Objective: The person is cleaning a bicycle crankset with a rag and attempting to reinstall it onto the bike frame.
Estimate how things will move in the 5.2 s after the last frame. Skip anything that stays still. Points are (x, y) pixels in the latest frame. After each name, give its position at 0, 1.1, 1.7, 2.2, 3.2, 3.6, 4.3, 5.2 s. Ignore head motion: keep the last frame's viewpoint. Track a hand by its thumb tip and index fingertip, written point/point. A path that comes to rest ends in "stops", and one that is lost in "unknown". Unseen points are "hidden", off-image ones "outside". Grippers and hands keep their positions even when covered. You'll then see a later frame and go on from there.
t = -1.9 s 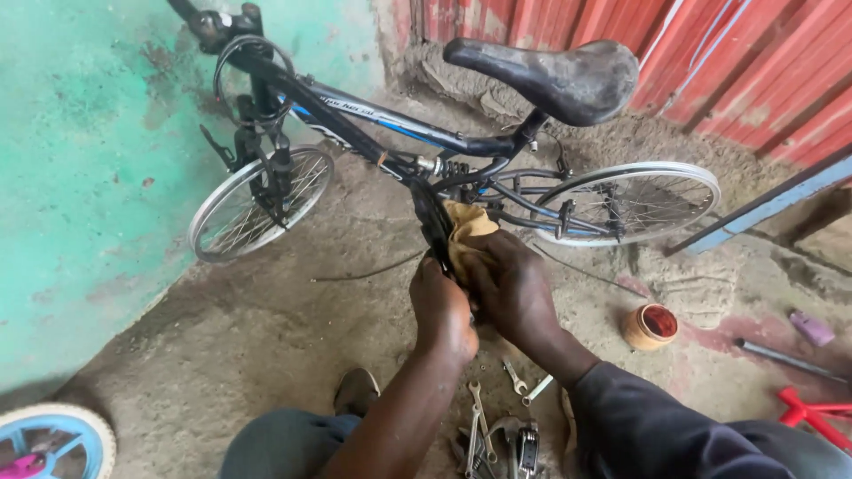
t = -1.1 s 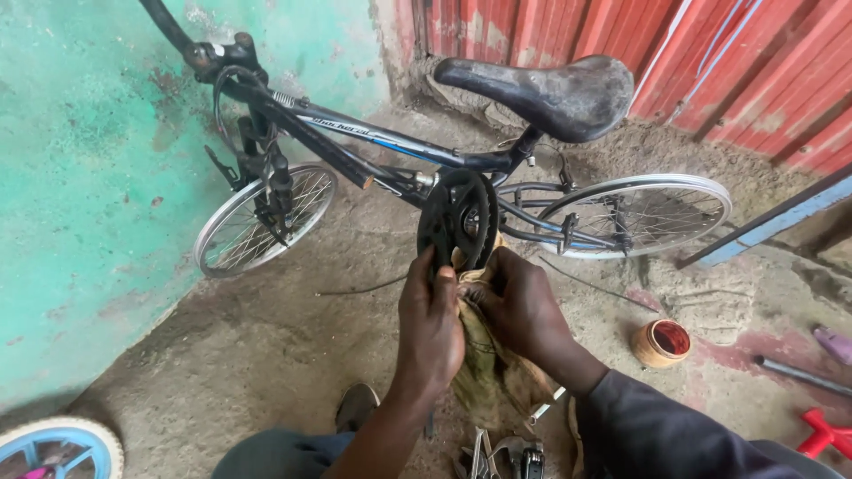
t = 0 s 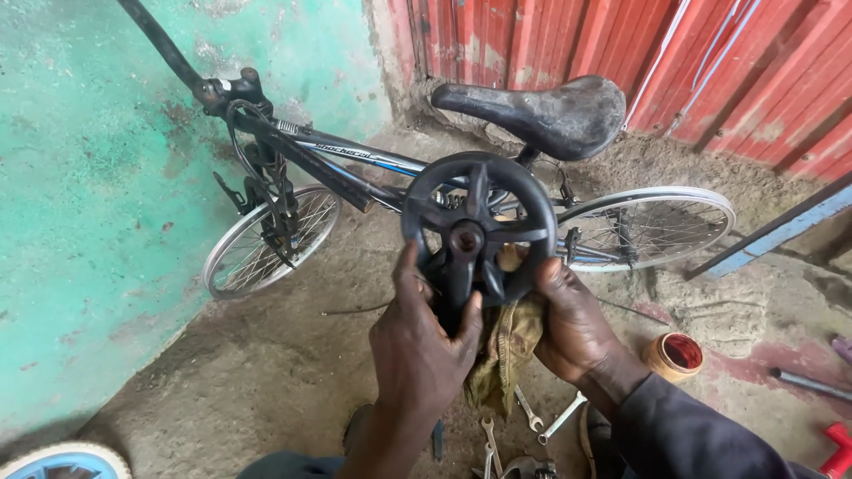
black crankset: (473, 237) (457, 261) (410, 313) (457, 378) (468, 413) (473, 428) stops
dirty yellow rag: (506, 346) (518, 302) (467, 410) hidden hidden hidden (563, 421) hidden
black and blue bicycle: (402, 173) (402, 173) (402, 173) (402, 173) (402, 173) (402, 173) (402, 173) (388, 193)
small tub of red grease: (675, 355) (675, 355) (675, 355) (675, 355) (675, 355) (675, 355) (759, 404) hidden
left hand: (470, 297)/(413, 247) (448, 297)/(461, 299) (408, 335)/(429, 332) (451, 365)/(448, 361) unknown
right hand: (549, 266)/(510, 262) (535, 247)/(515, 236) (489, 414)/(478, 397) (504, 362)/(499, 322) (486, 364)/(481, 344) (590, 329)/(601, 318) (681, 397)/(688, 396) (643, 89)/(614, 97)

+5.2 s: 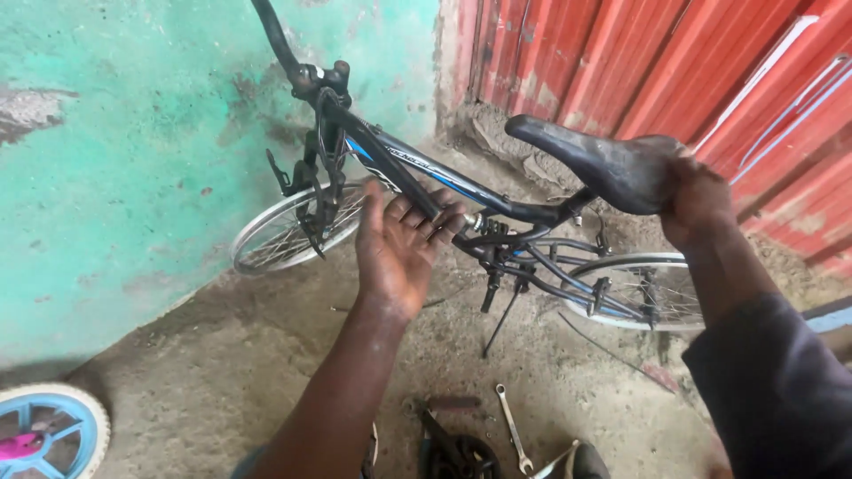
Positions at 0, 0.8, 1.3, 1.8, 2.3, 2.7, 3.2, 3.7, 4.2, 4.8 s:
black and blue bicycle: (473, 213) (466, 231) (524, 236) (614, 238) (621, 230) (543, 199) (536, 190) (531, 189) (525, 189) (476, 175)
silver spoked bicycle wheel: (646, 293) (714, 308) (842, 406) (790, 379) (744, 402) (593, 373) (579, 357) (606, 385) (611, 391) (464, 400)
left hand: (370, 189)/(425, 187) (293, 222)/(298, 236) (362, 169)/(367, 173) (438, 112)/(435, 136) (481, 65)/(458, 18) (607, 348)/(593, 344) (536, 254)/(541, 266) (658, 417)/(626, 415) (688, 451)/(697, 435) (526, 406)/(505, 394)
right hand: (705, 148)/(670, 149) (684, 205)/(673, 194) (782, 205)/(760, 197) outside outside (691, 193)/(671, 197) (661, 173)/(647, 177) (631, 186)/(620, 177) (640, 186)/(627, 185) (539, 113)/(536, 99)

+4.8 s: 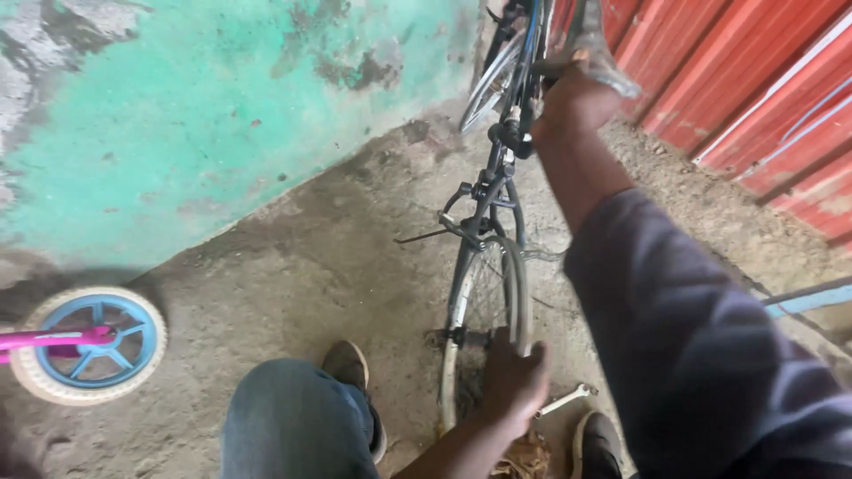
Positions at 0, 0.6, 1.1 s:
black and blue bicycle: (513, 126) (483, 149) (516, 144)
silver spoked bicycle wheel: (482, 339) (441, 339) (460, 321)
left hand: (540, 347)/(522, 337) (458, 335)/(430, 344) (525, 107)/(511, 78)
right hand: (581, 55)/(579, 40) (496, 112)/(475, 115) (545, 182)/(515, 182)

